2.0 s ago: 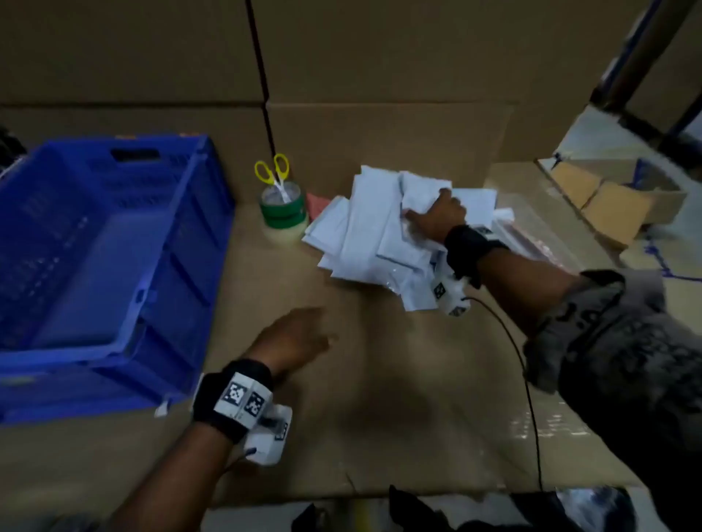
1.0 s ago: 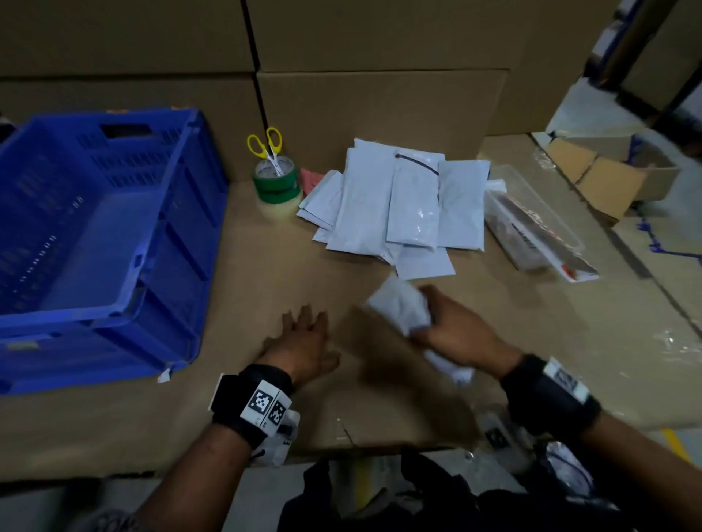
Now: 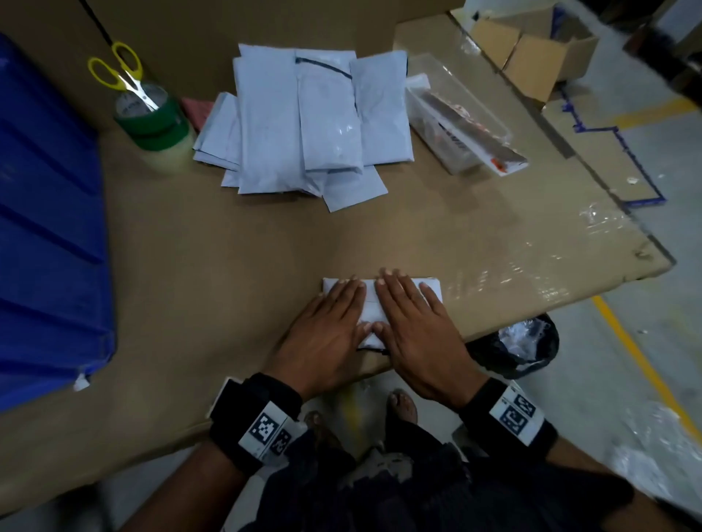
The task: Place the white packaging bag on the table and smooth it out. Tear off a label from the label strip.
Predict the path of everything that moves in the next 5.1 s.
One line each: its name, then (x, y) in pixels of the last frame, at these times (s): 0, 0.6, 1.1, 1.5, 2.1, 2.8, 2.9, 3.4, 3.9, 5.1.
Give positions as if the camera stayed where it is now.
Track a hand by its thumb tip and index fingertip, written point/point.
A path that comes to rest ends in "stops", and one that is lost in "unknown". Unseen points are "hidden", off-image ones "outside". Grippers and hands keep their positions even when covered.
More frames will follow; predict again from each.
strip of orange barcode labels: (472, 134) (472, 134) (472, 134) (472, 134) (472, 134) (472, 134) (472, 134) (472, 134) (475, 121) (516, 163)
left hand: (374, 327)/(362, 284) (367, 333)/(339, 282) (348, 277)/(347, 263) (338, 307)/(341, 285) (345, 333)/(332, 287) (352, 340)/(349, 280) (353, 339)/(349, 278) (365, 341)/(351, 277) (446, 172)/(438, 180) (530, 130)/(519, 115)
right hand: (380, 323)/(384, 284) (409, 310)/(408, 269) (395, 341)/(391, 338) (389, 319)/(377, 295) (377, 310)/(380, 271) (386, 318)/(403, 269) (384, 313)/(399, 265) (426, 277)/(434, 249) (510, 191)/(518, 142) (567, 82)/(570, 83)

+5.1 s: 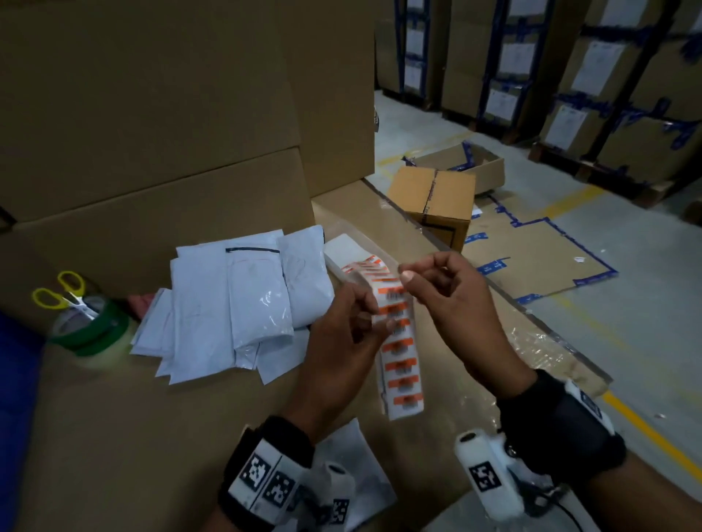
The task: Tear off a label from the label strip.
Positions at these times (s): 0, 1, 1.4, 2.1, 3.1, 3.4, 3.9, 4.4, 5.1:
strip of orange barcode labels: (397, 340) (319, 392) (317, 394) (261, 396) (187, 448) (214, 449) (350, 386) (357, 383) (355, 382)
single orange barcode label: hidden (303, 244) (283, 268) (259, 273) (225, 334) (267, 361) hidden hidden hidden
left hand: (395, 316)/(379, 308) (271, 305)/(246, 272) (240, 298)/(224, 249) (221, 307)/(166, 219) (195, 358)/(156, 339) (223, 395)/(208, 390) (418, 389)/(419, 377) (428, 401)/(431, 388) (422, 400)/(426, 391)
right hand: (413, 274)/(418, 273) (323, 296)/(340, 288) (310, 317)/(329, 309) (284, 292)/(297, 234) (235, 330)/(229, 315) (270, 366)/(263, 353) (445, 396)/(449, 382) (460, 390)/(457, 387) (446, 384)/(450, 383)

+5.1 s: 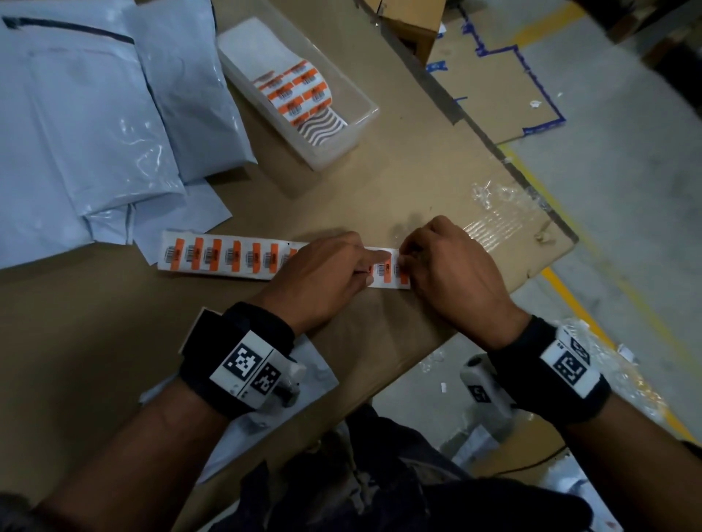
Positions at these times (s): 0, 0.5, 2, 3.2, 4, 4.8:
strip of orange barcode labels: (283, 259) (281, 259) (276, 258) (280, 259) (340, 242) hidden
single orange barcode label: hidden hidden hidden (401, 271) (416, 165) hidden
left hand: (371, 275)/(376, 263) (372, 276)/(376, 261) (368, 278)/(383, 254) (369, 281)/(378, 242) (388, 161)/(376, 178) unknown
right hand: (402, 255)/(405, 253) (408, 266)/(412, 263) (402, 277)/(417, 277) (410, 285)/(423, 265) (439, 177)/(458, 153) unknown

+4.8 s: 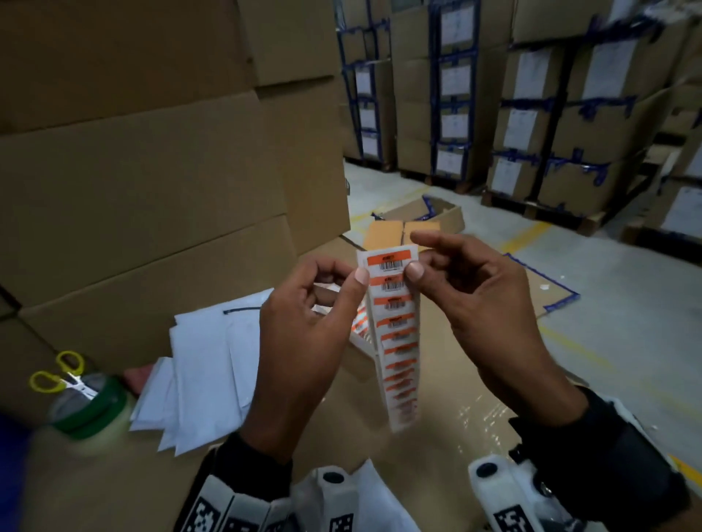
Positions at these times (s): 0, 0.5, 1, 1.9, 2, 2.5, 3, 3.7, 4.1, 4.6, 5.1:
strip of orange barcode labels: (396, 340) (385, 371) (340, 392) (316, 260) (311, 261) (307, 397) (299, 423) (302, 403) (323, 376) (324, 396) (393, 388)
single orange barcode label: (389, 261) (358, 253) (335, 253) (326, 252) (323, 254) (323, 259) (327, 267) (327, 269) (325, 263) (320, 275) (299, 291)
left hand: (362, 273)/(356, 273) (355, 276)/(353, 260) (338, 287)/(334, 264) (324, 283)/(321, 264) (321, 286)/(318, 267) (322, 279)/(325, 262) (320, 285)/(322, 269) (321, 287)/(323, 273) (320, 278)/(321, 273) (315, 280)/(315, 285) (292, 290)/(295, 299)
right hand: (414, 268)/(414, 239) (403, 265)/(414, 252) (374, 269)/(408, 274) (368, 295)/(369, 300) (372, 290)/(370, 299) (346, 284)/(378, 254) (351, 274)/(386, 242) (343, 278)/(381, 255) (341, 272)/(381, 255) (367, 265)/(397, 254) (401, 283)/(409, 271)

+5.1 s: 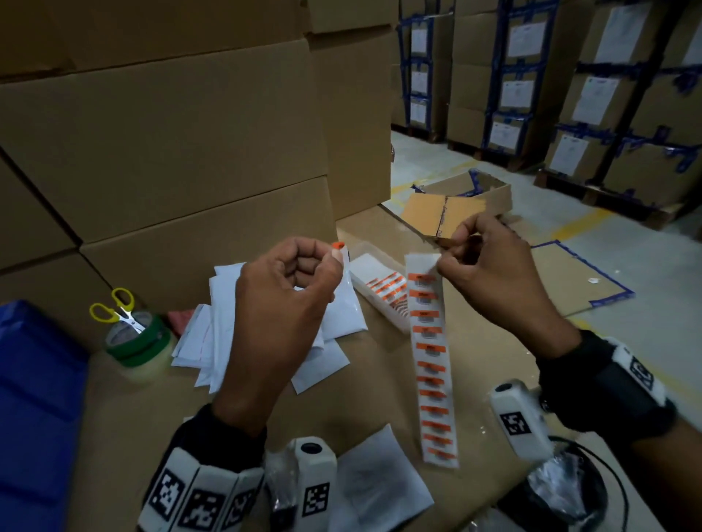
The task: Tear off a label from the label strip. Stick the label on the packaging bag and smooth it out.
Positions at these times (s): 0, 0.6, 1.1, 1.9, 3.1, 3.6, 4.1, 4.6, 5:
white packaging bag: (371, 485) (371, 485) (371, 485) (335, 519) (329, 511) (327, 521) (332, 513) (330, 519) (327, 525)
strip of orange barcode labels: (431, 360) (425, 384) stops
single orange barcode label: (339, 250) (313, 345) (314, 437) (334, 493) (336, 526) (318, 506) (333, 507) (331, 517) (334, 524)
left hand: (333, 249)/(335, 258) (306, 342)/(311, 348) (302, 435)/(312, 432) (328, 508)/(337, 498) outside/(330, 523) (317, 518)/(313, 506) outside/(335, 515) outside/(328, 515) (336, 527)/(327, 514)
right hand: (445, 254)/(457, 243) (444, 319)/(436, 309) (365, 456)/(354, 428) (385, 508)/(370, 501) (380, 503)/(370, 490) (379, 505)/(371, 491) (381, 508)/(372, 492) (362, 517)/(368, 519) (348, 519)/(362, 531)

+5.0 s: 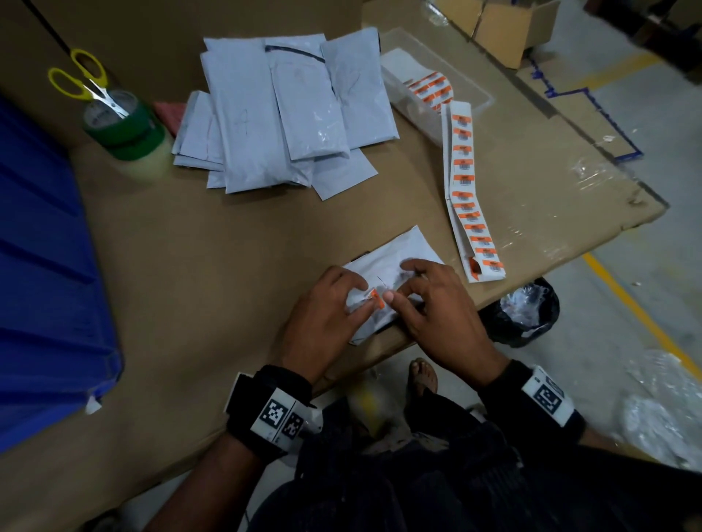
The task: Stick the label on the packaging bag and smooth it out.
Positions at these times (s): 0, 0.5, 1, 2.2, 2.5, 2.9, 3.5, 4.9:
white packaging bag: (389, 282) (388, 283) (373, 286) (375, 284) (376, 284) (376, 285) (374, 286) (386, 282)
single orange barcode label: (375, 298) (373, 299) (376, 274) (353, 292) (350, 302) (351, 301) (360, 297) (364, 296)
left hand: (377, 300)/(366, 292) (358, 307)/(364, 286) (361, 314)/(362, 279) (342, 316)/(338, 306) (343, 317)/(337, 306) (344, 316)/(336, 307) (342, 303)/(340, 301) (353, 297)/(342, 300)
right hand: (389, 294)/(398, 306) (374, 305)/(383, 316) (380, 271)/(390, 282) (358, 289)/(371, 291) (355, 296)/(369, 300) (353, 295)/(373, 297) (396, 285)/(385, 278) (388, 311)/(379, 287)

